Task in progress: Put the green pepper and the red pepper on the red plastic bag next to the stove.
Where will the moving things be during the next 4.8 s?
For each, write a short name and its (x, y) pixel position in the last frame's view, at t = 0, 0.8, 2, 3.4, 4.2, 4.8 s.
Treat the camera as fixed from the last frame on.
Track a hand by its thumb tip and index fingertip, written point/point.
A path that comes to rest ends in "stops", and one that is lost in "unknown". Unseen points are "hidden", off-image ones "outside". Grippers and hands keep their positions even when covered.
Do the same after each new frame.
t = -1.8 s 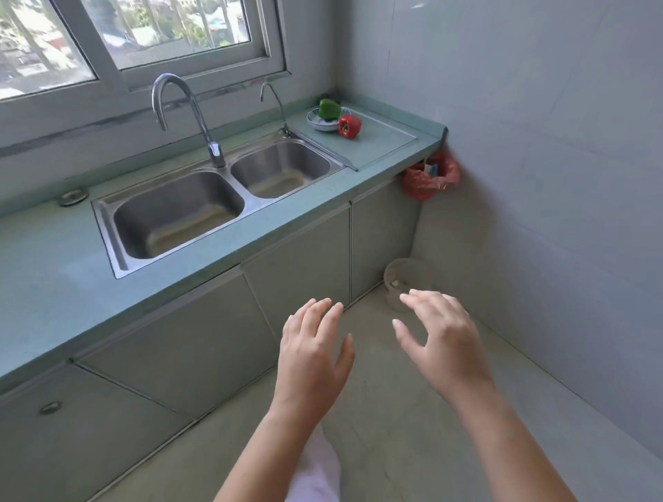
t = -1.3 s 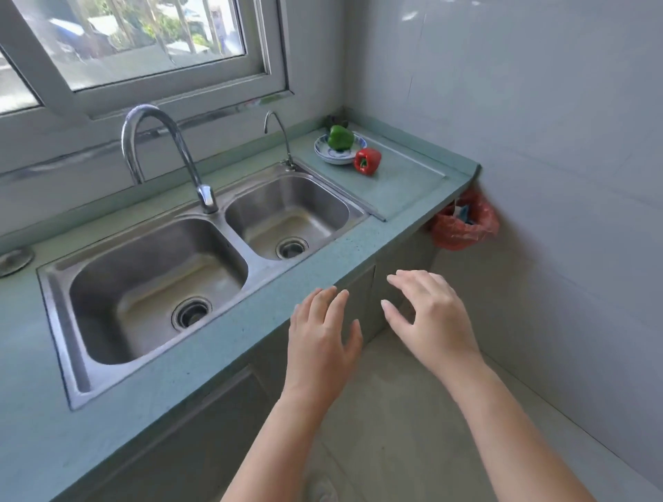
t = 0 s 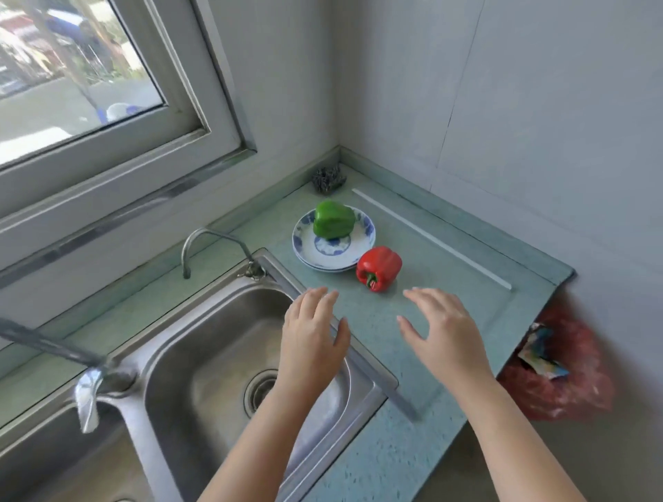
green bell pepper: (334, 219) (334, 219) (340, 227) (251, 360) outside hidden
red bell pepper: (379, 268) (379, 268) (379, 270) (321, 344) outside hidden
left hand: (342, 319)/(332, 298) (336, 230)/(321, 216) (350, 235)/(328, 211) (273, 375)/(223, 346) unknown
right hand: (401, 317)/(406, 295) (367, 271)/(381, 244) (365, 274)/(375, 244) (303, 369)/(302, 308) outside unknown

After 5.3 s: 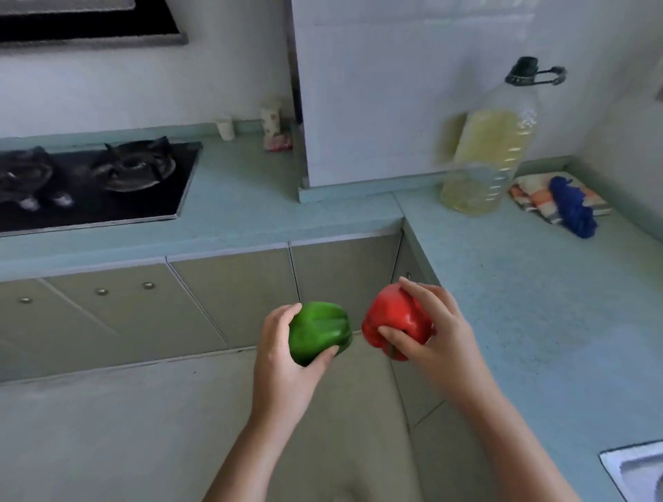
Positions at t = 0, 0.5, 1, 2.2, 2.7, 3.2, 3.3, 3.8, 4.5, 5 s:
green bell pepper: (319, 331) (167, 331) outside outside outside outside outside outside outside outside
red bell pepper: (398, 321) (232, 287) outside outside outside outside outside outside outside outside
left hand: (333, 347)/(303, 305) (184, 337)/(135, 313) outside outside outside outside outside outside outside outside
right hand: (380, 330)/(396, 278) (219, 301)/(216, 255) outside outside outside outside outside outside outside outside

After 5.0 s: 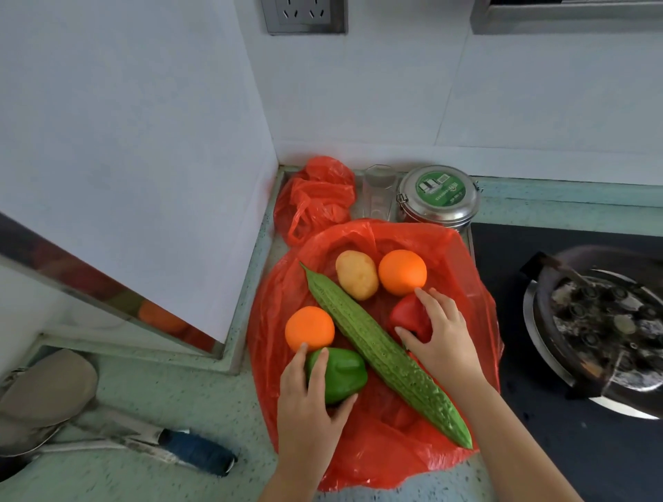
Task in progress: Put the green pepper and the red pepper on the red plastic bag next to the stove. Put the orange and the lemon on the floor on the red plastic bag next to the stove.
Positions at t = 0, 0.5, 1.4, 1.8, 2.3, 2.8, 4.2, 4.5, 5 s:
left hand: (359, 398)/(331, 350) (360, 393)/(332, 348) (415, 458)/(413, 392) outside outside unknown
right hand: (397, 326)/(418, 284) (413, 337)/(431, 294) (509, 494)/(561, 457) outside unknown

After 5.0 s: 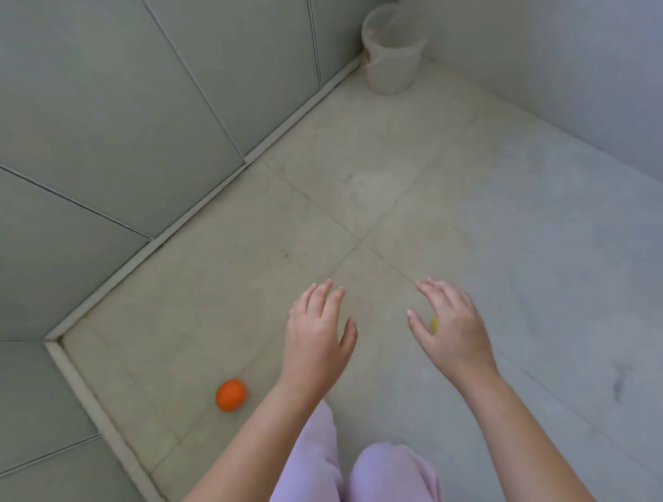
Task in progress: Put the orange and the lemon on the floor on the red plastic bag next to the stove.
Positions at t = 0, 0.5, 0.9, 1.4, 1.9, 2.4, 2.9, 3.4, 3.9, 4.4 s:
orange: (231, 394) (231, 394) (231, 394) (231, 394) (231, 394) (231, 394) (231, 394) (234, 390) (239, 385) (225, 331)
yellow lemon: (435, 324) (435, 324) (435, 324) (431, 321) (372, 291) (288, 312) (260, 345) (264, 346) (275, 334) (261, 291)
left hand: (348, 318)/(338, 297) (376, 292)/(376, 276) (363, 303)/(364, 288) (361, 304)/(359, 291) (313, 309)/(310, 299) (254, 348)/(248, 342) (236, 386)/(221, 385) (244, 390)/(223, 381) (248, 383)/(226, 377) (236, 324)/(208, 319)
right hand: (412, 308)/(420, 286) (427, 307)/(438, 293) (423, 328)/(437, 313) (421, 325)/(433, 306) (361, 300)/(364, 276) (280, 324)/(273, 300) (252, 357)/(243, 334) (255, 358)/(247, 334) (266, 345)/(259, 320) (247, 301)/(248, 273)

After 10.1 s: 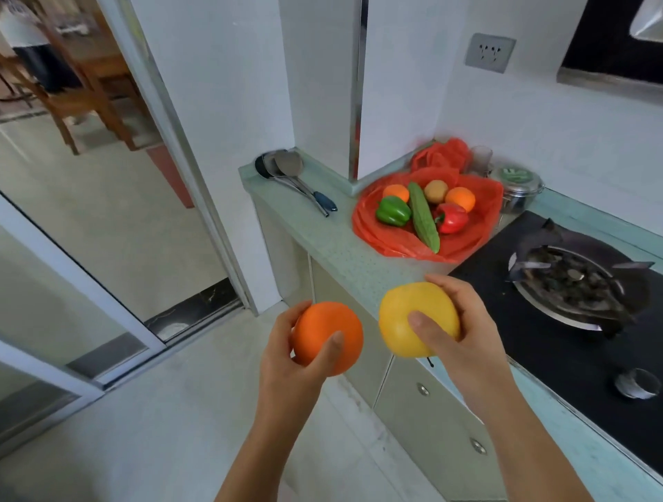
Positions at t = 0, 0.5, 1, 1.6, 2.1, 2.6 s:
orange: (327, 338) (226, 218) (239, 181) (368, 137) (417, 162) (428, 168)
yellow lemon: (418, 319) (271, 195) (279, 167) (404, 128) (453, 176) (457, 174)
left hand: (343, 339)/(316, 302) (234, 217)/(223, 198) (241, 179)/(241, 170) (373, 138)/(374, 127) (424, 168)/(425, 150) (433, 173)/(436, 161)
right hand: (412, 324)/(422, 278) (258, 199)/(280, 171) (268, 168)/(288, 151) (396, 125)/(416, 117) (442, 173)/(466, 163) (443, 172)/(469, 164)

